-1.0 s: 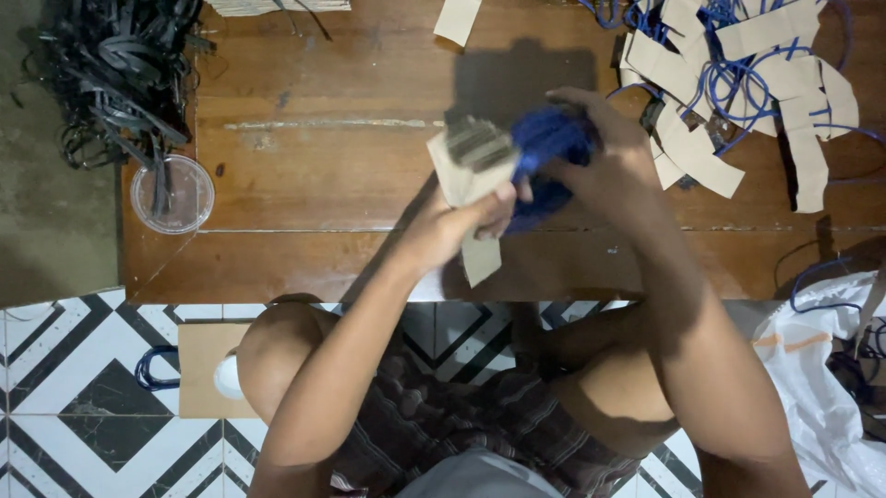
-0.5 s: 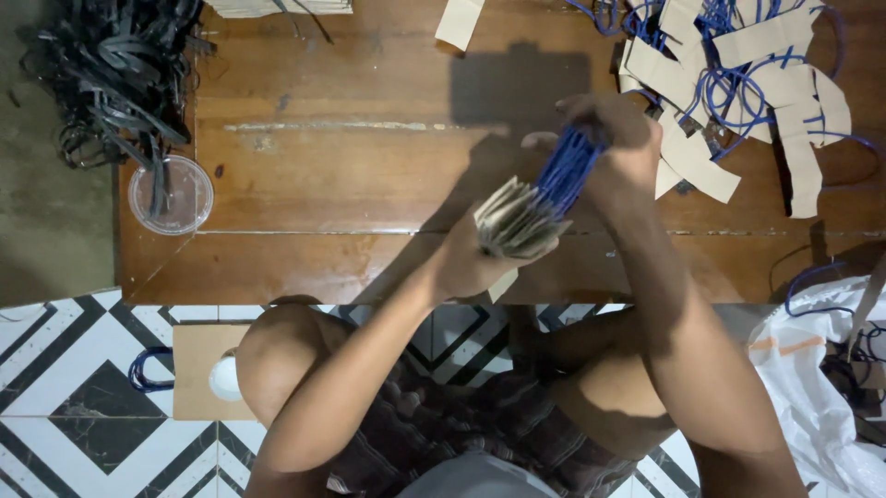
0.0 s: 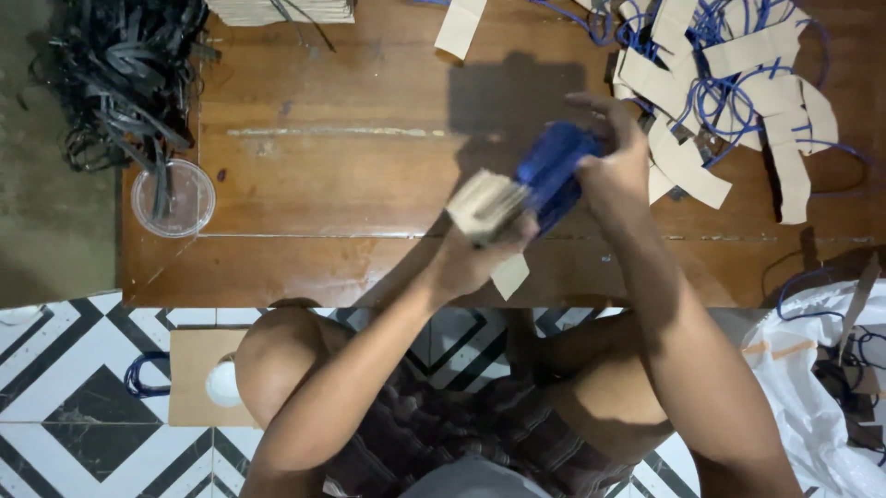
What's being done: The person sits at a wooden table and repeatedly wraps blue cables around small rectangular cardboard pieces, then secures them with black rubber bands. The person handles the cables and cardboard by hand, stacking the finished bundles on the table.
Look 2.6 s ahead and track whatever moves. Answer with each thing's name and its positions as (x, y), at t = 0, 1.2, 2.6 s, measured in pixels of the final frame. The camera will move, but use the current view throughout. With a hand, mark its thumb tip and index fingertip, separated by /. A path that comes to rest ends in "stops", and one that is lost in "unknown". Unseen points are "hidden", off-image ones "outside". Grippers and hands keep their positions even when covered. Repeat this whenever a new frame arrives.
bundle of blue cables with cardboard pieces: (526, 187) (479, 183) (529, 145)
left hand: (543, 234)/(530, 235) (530, 158)/(439, 67) (487, 157)/(436, 68)
right hand: (573, 176)/(560, 100) (447, 240)/(483, 245) (575, 150)/(527, 171)

